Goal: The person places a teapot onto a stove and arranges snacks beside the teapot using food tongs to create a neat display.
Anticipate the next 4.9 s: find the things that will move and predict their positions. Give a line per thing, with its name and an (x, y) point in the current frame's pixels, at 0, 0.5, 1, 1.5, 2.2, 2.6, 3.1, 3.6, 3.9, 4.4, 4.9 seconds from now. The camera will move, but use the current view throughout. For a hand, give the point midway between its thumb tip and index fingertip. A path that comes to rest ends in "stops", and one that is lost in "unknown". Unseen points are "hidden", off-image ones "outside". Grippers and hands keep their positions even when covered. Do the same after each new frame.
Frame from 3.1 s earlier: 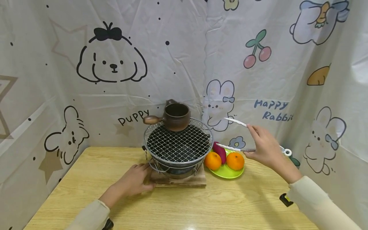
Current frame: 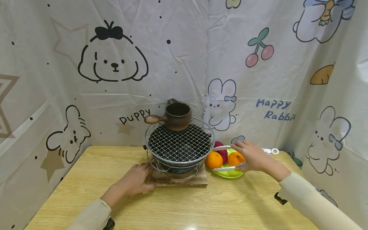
white-tipped metal food tongs: (245, 155) (244, 156) (244, 156) (244, 156) (246, 154) (250, 149) (255, 143) (263, 132) (267, 122) (264, 114) (259, 112)
orange mandarin: (214, 160) (214, 160) (214, 160) (214, 160) (215, 158) (219, 153) (223, 146) (227, 133) (229, 122) (224, 115) (218, 111)
right hand: (233, 156) (232, 157) (232, 157) (232, 156) (233, 155) (237, 150) (243, 144) (248, 133) (251, 124) (248, 116) (243, 112)

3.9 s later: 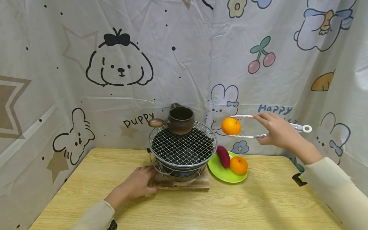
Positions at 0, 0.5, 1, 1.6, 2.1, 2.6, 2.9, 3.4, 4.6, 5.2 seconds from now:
white-tipped metal food tongs: (269, 127) (266, 119) (261, 117) (254, 118) (248, 120) (245, 121) (242, 123) (240, 124) (237, 124) (236, 124)
orange mandarin: (231, 127) (227, 119) (221, 116) (216, 118) (211, 123) (208, 125) (207, 127) (206, 128) (203, 129) (202, 129)
right hand: (253, 128) (250, 120) (245, 117) (240, 118) (233, 121) (231, 122) (228, 125) (226, 125) stops

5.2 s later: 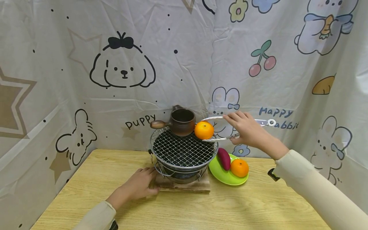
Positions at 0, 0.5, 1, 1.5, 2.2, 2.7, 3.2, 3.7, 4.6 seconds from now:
white-tipped metal food tongs: (237, 127) (238, 127) (238, 127) (238, 128) (240, 127) (248, 124) (256, 123) (268, 127) (269, 144)
right hand: (225, 128) (225, 128) (226, 128) (226, 128) (228, 128) (235, 125) (245, 123) (254, 127) (256, 144)

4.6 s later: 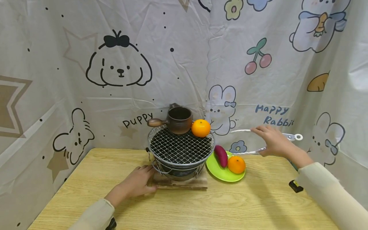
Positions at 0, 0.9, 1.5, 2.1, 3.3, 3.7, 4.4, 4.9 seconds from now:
white-tipped metal food tongs: (265, 141) (264, 152) (263, 155) (260, 155) (260, 155) (262, 155) (268, 145) (270, 127)
orange mandarin: (236, 164) (236, 164) (236, 164) (236, 164) (235, 162) (236, 161) (238, 145) (237, 121)
right hand: (252, 141) (252, 153) (251, 157) (249, 157) (248, 158) (250, 157) (255, 144) (257, 127)

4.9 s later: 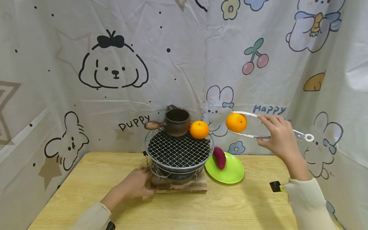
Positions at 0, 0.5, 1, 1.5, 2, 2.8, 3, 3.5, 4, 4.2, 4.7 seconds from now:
white-tipped metal food tongs: (269, 128) (263, 123) (252, 121) (237, 123) (225, 126) (208, 135) (205, 137) (200, 140) (196, 142) stops
orange mandarin: (236, 122) (227, 113) (218, 109) (205, 114) (193, 120) (176, 130) (174, 132) (169, 137) (165, 140) stops
right hand: (256, 128) (250, 122) (241, 120) (230, 123) (218, 127) (201, 134) (199, 136) (193, 141) (189, 143) stops

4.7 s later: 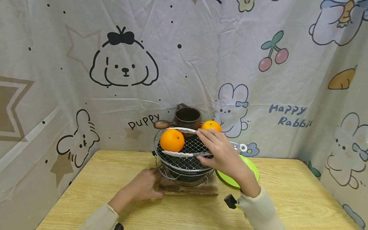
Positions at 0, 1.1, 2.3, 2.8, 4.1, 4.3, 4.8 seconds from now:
white-tipped metal food tongs: (204, 143) (202, 142) (202, 142) (202, 141) (208, 138) (212, 137) (225, 133)
right hand: (197, 144) (194, 143) (194, 143) (195, 142) (201, 139) (206, 137) (218, 134)

